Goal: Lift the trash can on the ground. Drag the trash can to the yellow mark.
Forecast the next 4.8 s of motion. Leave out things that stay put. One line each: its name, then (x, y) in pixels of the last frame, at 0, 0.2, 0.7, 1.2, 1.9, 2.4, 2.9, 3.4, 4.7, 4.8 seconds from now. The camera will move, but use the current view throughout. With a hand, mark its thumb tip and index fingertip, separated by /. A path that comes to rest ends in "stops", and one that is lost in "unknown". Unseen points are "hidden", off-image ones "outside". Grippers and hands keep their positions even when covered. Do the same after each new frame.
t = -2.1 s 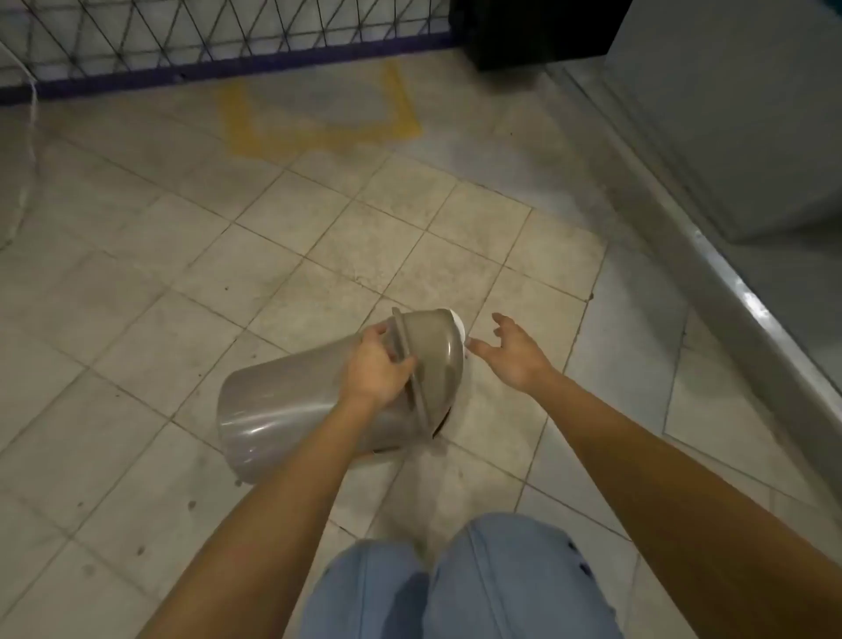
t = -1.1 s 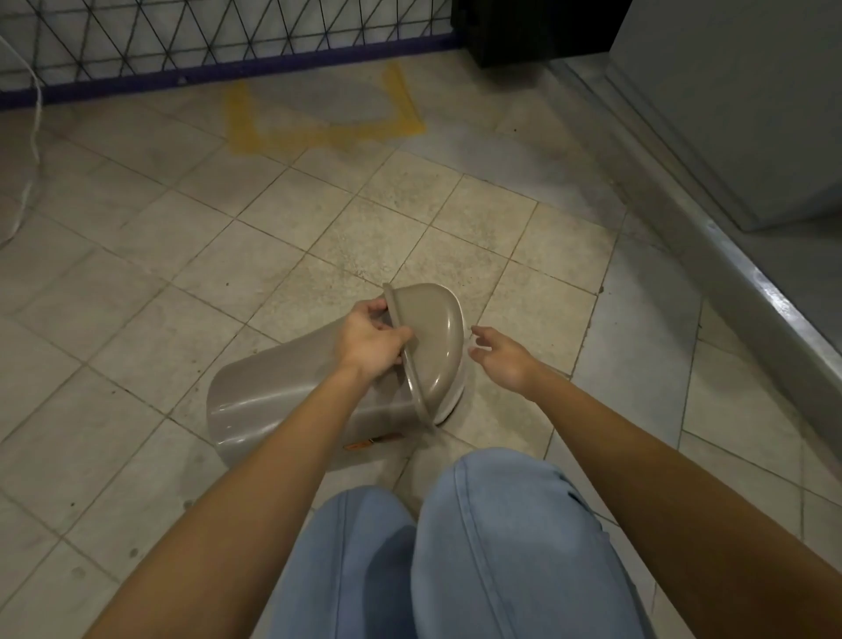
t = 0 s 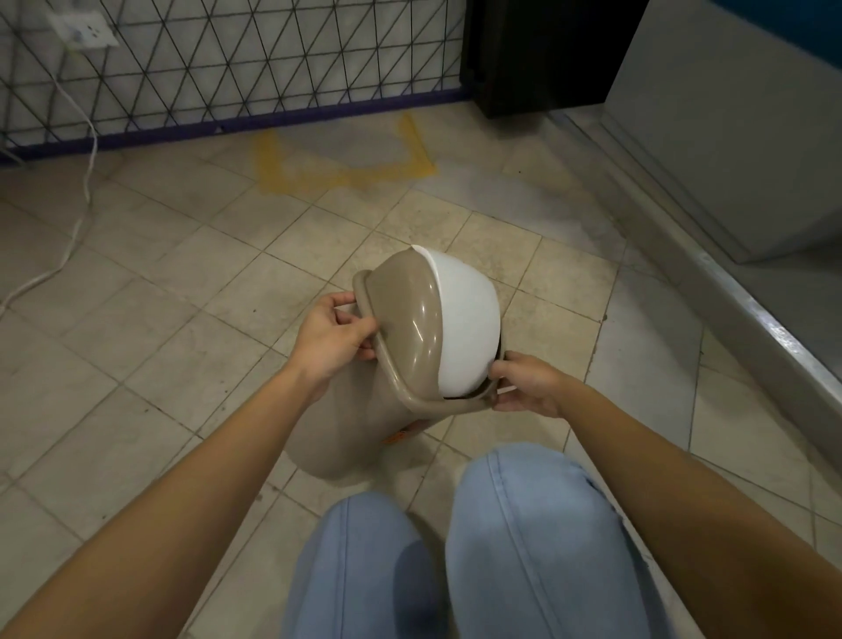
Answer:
beige trash can with white swing lid: (397, 358) (410, 342) (411, 332) (399, 336) (394, 330) (395, 292) (397, 256) (398, 224) (377, 191) (376, 187)
left hand: (376, 321)/(360, 295) (369, 319)/(352, 291) (335, 341)/(325, 316) (319, 351)/(310, 325) (384, 401)/(314, 308) (372, 345)/(328, 275) (373, 304)/(329, 242) (378, 274)/(338, 216) (357, 232)/(320, 187) (360, 224)/(314, 185)
right hand: (484, 375)/(480, 368) (499, 359)/(494, 358) (480, 353)/(487, 343) (459, 353)/(472, 306) (437, 391)/(471, 278) (421, 343)/(466, 243) (421, 304)/(461, 211) (423, 272)/(458, 183) (397, 230)/(434, 156) (396, 225)/(433, 150)

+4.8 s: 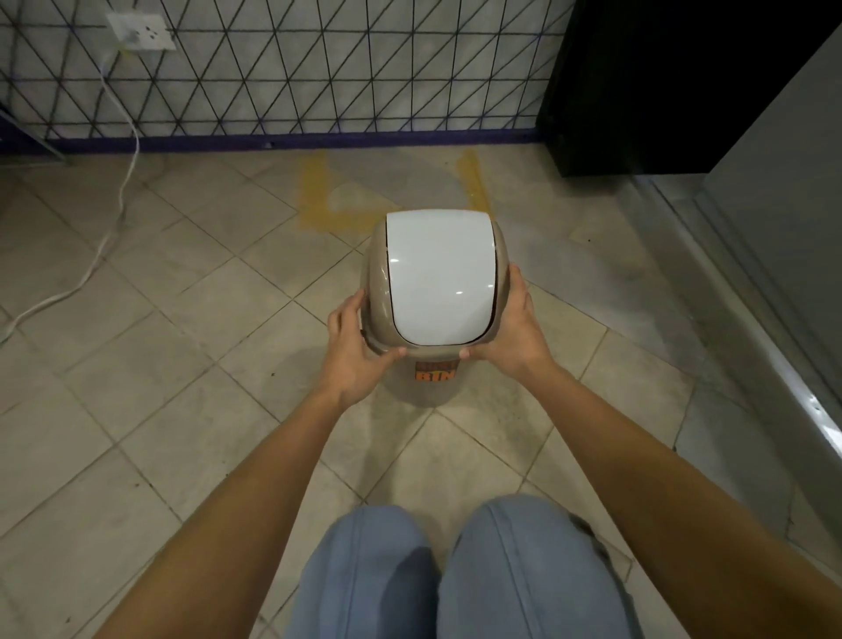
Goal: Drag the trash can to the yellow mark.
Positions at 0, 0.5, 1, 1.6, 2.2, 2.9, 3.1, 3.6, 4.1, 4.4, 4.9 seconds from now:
beige trash can with white swing lid: (437, 300) (434, 284) (427, 260) (426, 229) (408, 202) (393, 174) (393, 169) (395, 147) (398, 133) (396, 127) (392, 115)
left hand: (411, 348)/(362, 286) (407, 319)/(359, 282) (401, 296)/(354, 264) (403, 264)/(358, 235) (386, 233)/(347, 207) (371, 202)/(332, 180) (372, 198)/(334, 175) (379, 174)/(341, 146) (381, 160)/(346, 130) (378, 153)/(346, 124) (375, 138)/(338, 112)
right hand: (454, 352)/(514, 263) (452, 336)/(491, 281) (445, 306)/(486, 254) (446, 274)/(483, 228) (426, 244)/(462, 203) (411, 216)/(442, 174) (409, 207)/(445, 165) (413, 186)/(446, 137) (415, 172)/(449, 126) (412, 164)/(444, 117) (413, 141)/(441, 107)

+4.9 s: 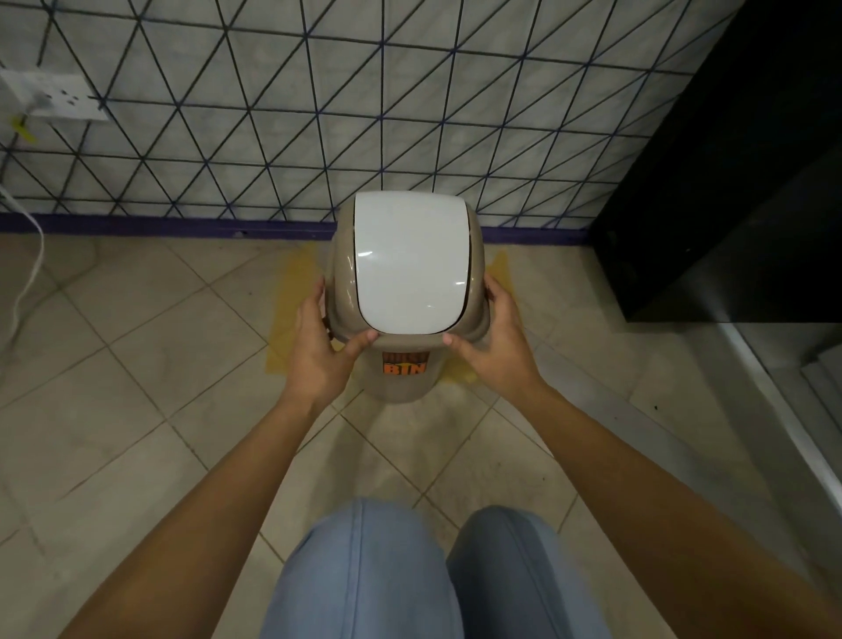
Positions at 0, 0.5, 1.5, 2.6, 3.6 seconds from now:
beige trash can with white swing lid: (408, 289) (405, 256) (414, 203) (412, 173) (413, 175)
left hand: (379, 329)/(322, 275) (373, 293)/(328, 251) (385, 234)/(344, 197) (392, 212)/(353, 151) (390, 213)/(355, 159)
right hand: (439, 336)/(485, 274) (436, 302)/(476, 257) (440, 241)/(473, 203) (434, 214)/(469, 160) (441, 213)/(473, 170)

